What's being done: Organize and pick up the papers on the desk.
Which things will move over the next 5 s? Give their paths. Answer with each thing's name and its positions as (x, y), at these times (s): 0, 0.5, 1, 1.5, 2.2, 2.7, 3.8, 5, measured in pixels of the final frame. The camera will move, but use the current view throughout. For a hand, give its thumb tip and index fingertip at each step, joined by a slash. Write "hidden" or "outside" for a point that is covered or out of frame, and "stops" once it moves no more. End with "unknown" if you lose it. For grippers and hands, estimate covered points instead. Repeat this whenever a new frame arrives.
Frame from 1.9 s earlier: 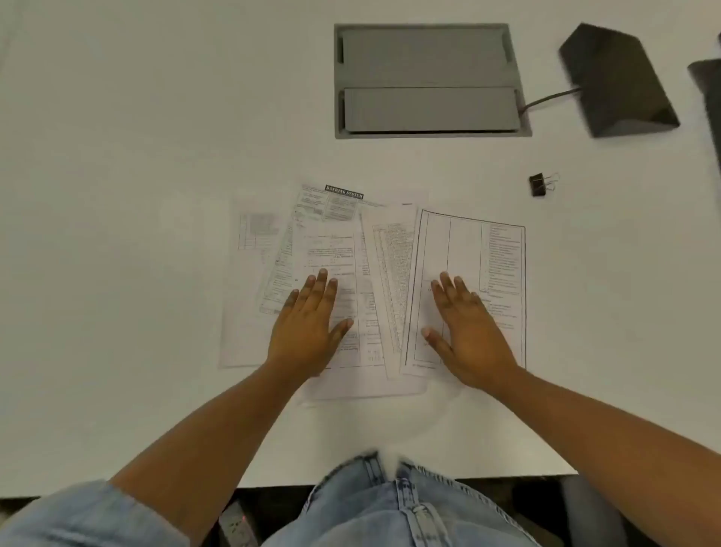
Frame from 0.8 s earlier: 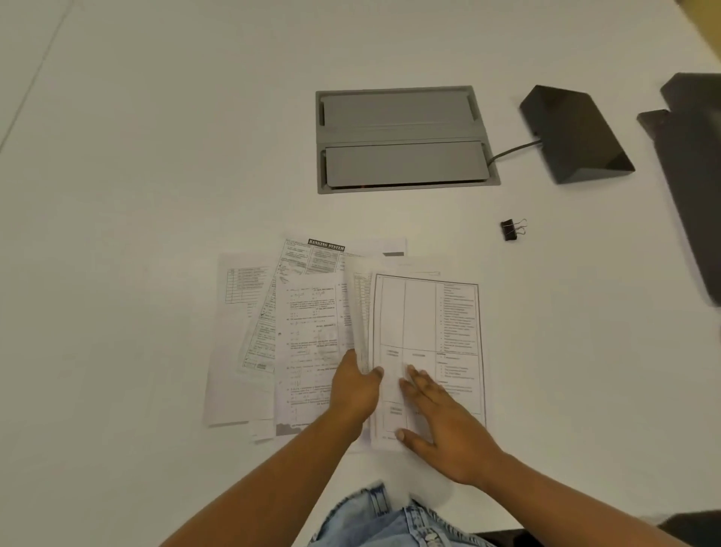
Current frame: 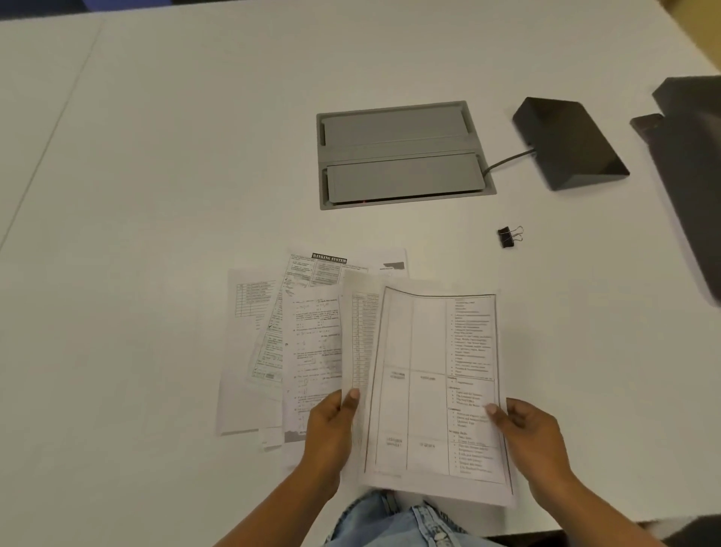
stack of printed papers: (430, 389) (440, 366) (425, 383) (445, 374) (454, 369) (448, 356) (445, 357) (460, 351)
printed question sheets: (314, 347) (314, 347) (314, 347) (324, 356) (319, 332) (320, 329) hidden hidden
mostly blank sheet with small table: (239, 352) (239, 352) (239, 352) (239, 352) (239, 352) (239, 352) (239, 352) (264, 344)
left hand: (356, 390)/(367, 384) (360, 393)/(376, 393) (336, 387)/(353, 391) (317, 405)/(289, 398) (298, 362)/(249, 348) (285, 352)/(288, 352) (315, 375)/(312, 372) (224, 391)/(229, 384)
right hand: (488, 404)/(484, 407) (495, 381)/(495, 390) (471, 395)/(465, 384) (482, 400)/(482, 384) (491, 395)/(489, 381) (482, 369)/(485, 367) (478, 379)/(477, 356) (491, 379)/(489, 353)

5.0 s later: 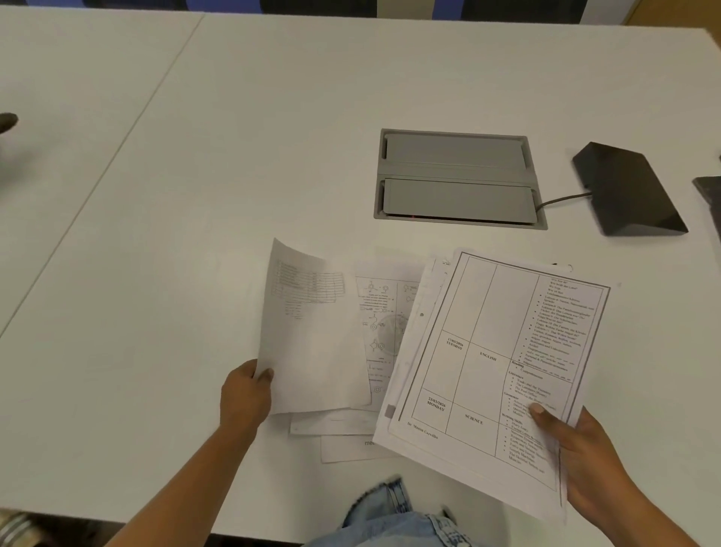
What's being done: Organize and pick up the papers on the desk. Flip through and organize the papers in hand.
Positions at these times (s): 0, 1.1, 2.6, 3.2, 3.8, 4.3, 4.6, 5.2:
stack of printed papers: (501, 374) (483, 392) (444, 338) (518, 372) (535, 385) (529, 383) (523, 385) (525, 397)
grey two-column text sheets: hidden hidden hidden hidden (339, 313) (335, 321) (326, 341) (338, 328)
chemistry diagram sheets: (383, 336) (383, 336) (383, 336) (383, 336) (391, 340) (387, 350) (382, 353) (393, 351)
left hand: (266, 371)/(270, 366) (396, 431)/(414, 411) (397, 341)/(397, 340) (347, 347)/(311, 340) (368, 373)/(341, 368) (343, 383)/(328, 383) (320, 374)/(328, 371) (326, 359)/(312, 347)
right hand: (532, 407)/(531, 381) (524, 413)/(515, 388) (470, 372)/(475, 349) (541, 408)/(538, 397) (560, 418)/(562, 400) (554, 413)/(555, 396) (549, 417)/(547, 401) (551, 428)/(552, 416)

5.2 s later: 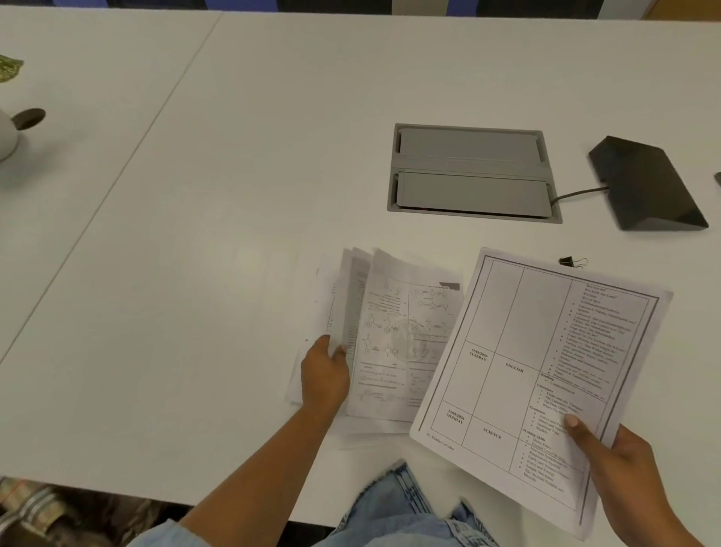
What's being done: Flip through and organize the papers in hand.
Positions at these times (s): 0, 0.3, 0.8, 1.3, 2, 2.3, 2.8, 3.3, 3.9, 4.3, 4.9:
stack of printed papers: (539, 383) (532, 380) (499, 370) (442, 353) (455, 297) (454, 321) (427, 297) (347, 316) (343, 323) (350, 316) (337, 318)
grey two-column text sheets: (351, 316) (334, 334) (291, 304) hidden hidden hidden hidden hidden hidden hidden hidden
chemistry diagram sheets: (406, 338) (406, 340) (408, 321) hidden hidden hidden hidden (438, 328) (493, 349) (496, 346) (450, 361)
left hand: (340, 345)/(325, 334) (307, 341)/(307, 337) (222, 325)/(235, 318) (358, 336)/(375, 341) (410, 335)/(404, 312) (414, 333)/(402, 302) (388, 302)/(388, 290) (304, 336)/(311, 335) (305, 344)/(310, 338) (312, 337)/(316, 329) (304, 338)/(307, 331)
right hand: (564, 413)/(566, 403) (564, 411)/(561, 404) (535, 399)/(530, 388) (493, 384)/(485, 379) (497, 341)/(491, 318) (468, 351)/(475, 322) (483, 328)/(466, 320) (422, 432)/(419, 386) (512, 393)/(529, 391) (513, 390)/(550, 387) (484, 387)/(507, 389)

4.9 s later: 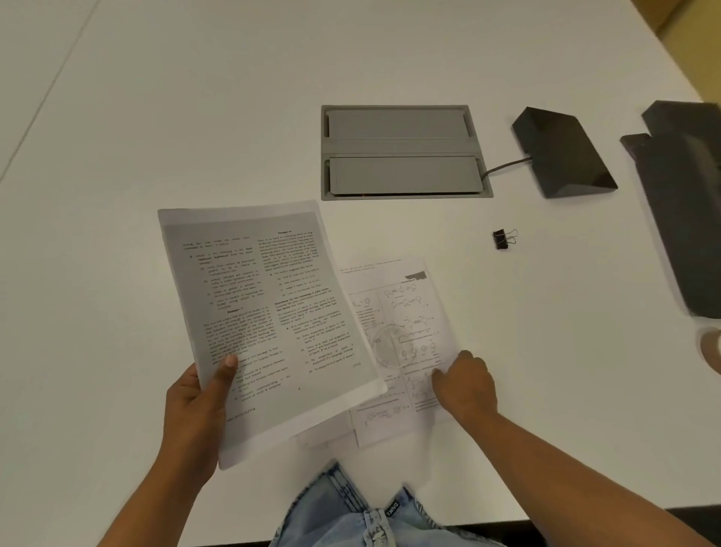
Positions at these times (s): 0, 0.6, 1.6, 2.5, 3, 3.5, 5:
stack of printed papers: (268, 327) (262, 334) (262, 335) (265, 338) (250, 338) (282, 334) (250, 335)
chemistry diagram sheets: (400, 347) (396, 350) (426, 349) (417, 352) (470, 340) (420, 320) hidden
handwritten note sheets: hidden hidden hidden hidden (364, 338) hidden (409, 338)
left hand: (232, 355)/(236, 346) (226, 362)/(231, 356) (224, 364)/(229, 353) (229, 366)/(233, 360) (214, 365)/(218, 357) (277, 358)/(284, 352) (200, 367)/(211, 356)
right hand: (433, 369)/(455, 367) (425, 374)/(462, 366) (469, 381)/(481, 379) (462, 380)/(475, 377) (512, 382)/(510, 377) (473, 370)/(467, 357) (429, 381)/(474, 366)

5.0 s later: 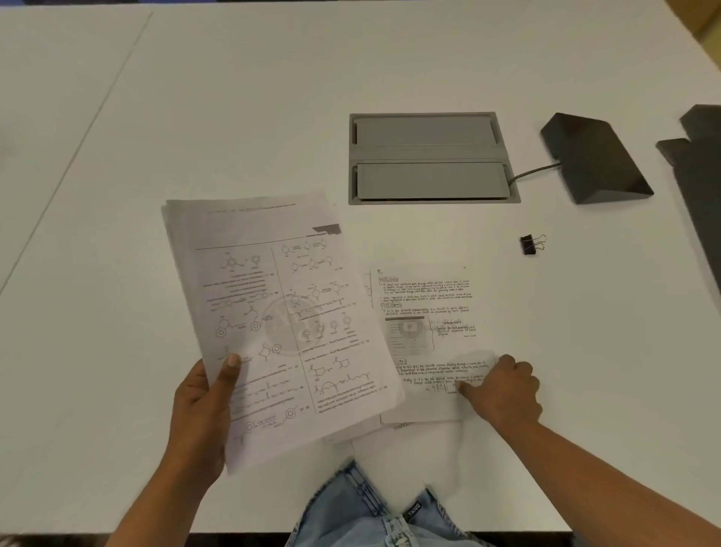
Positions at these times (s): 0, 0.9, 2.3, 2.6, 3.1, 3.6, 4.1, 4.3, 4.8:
stack of printed papers: (284, 329) (270, 338) (270, 336) (262, 340) (262, 334) (272, 328) (280, 335) (285, 341) (286, 342)
handwritten note sheets: (434, 341) (398, 340) (397, 335) (392, 332) (459, 317) (503, 303) (477, 323) (442, 346) (428, 344)
left hand: (238, 356)/(248, 347) (220, 367)/(230, 356) (221, 365)/(228, 356) (215, 367)/(224, 358) (218, 362)/(226, 353) (232, 352)/(238, 345) (239, 361)/(245, 353) (243, 364)/(249, 356) (242, 367)/(248, 360)
right hand: (454, 384)/(500, 371) (400, 382)/(430, 373) (407, 386)/(423, 379) (402, 384)/(422, 374) (472, 372)/(482, 359) (504, 364)/(511, 352) (507, 361)/(510, 358) (485, 370)/(495, 368) (461, 371)/(505, 362)

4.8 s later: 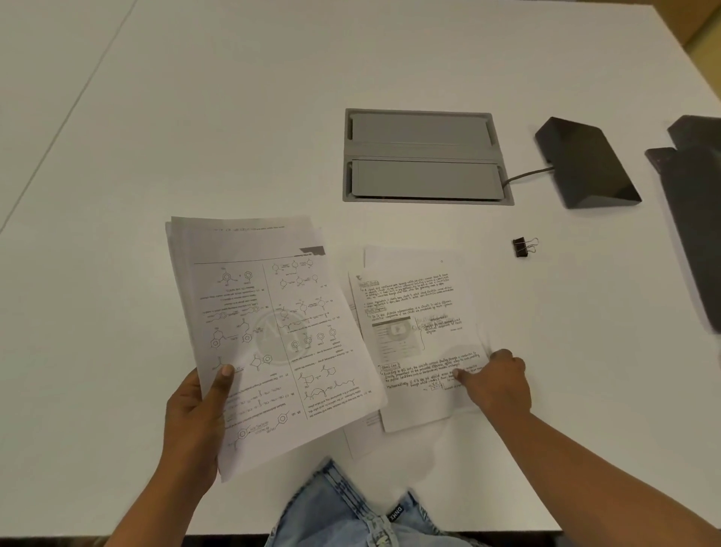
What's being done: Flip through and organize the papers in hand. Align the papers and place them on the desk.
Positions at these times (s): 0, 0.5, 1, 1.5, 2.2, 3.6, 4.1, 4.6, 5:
stack of printed papers: (276, 341) (277, 337) (262, 334) (295, 326) (357, 323) (408, 287) (408, 292) (409, 288) (404, 283)
handwritten note sheets: (419, 344) (418, 347) (467, 306) (503, 241) hidden hidden hidden hidden hidden
left hand: (230, 365)/(236, 358) (233, 362)/(239, 353) (219, 360)/(226, 355) (251, 350)/(258, 342) (265, 336)/(297, 328) (352, 270)/(349, 247) (373, 283)/(364, 255) (367, 307)/(370, 292) (341, 309)/(350, 297)
right hand: (451, 371)/(495, 363) (453, 369)/(474, 361) (501, 348)/(501, 344) (521, 334)/(512, 312) (428, 394)/(413, 341) (445, 291)/(445, 265) (428, 313)/(436, 280) (420, 336)/(419, 310) (437, 328)/(426, 313)

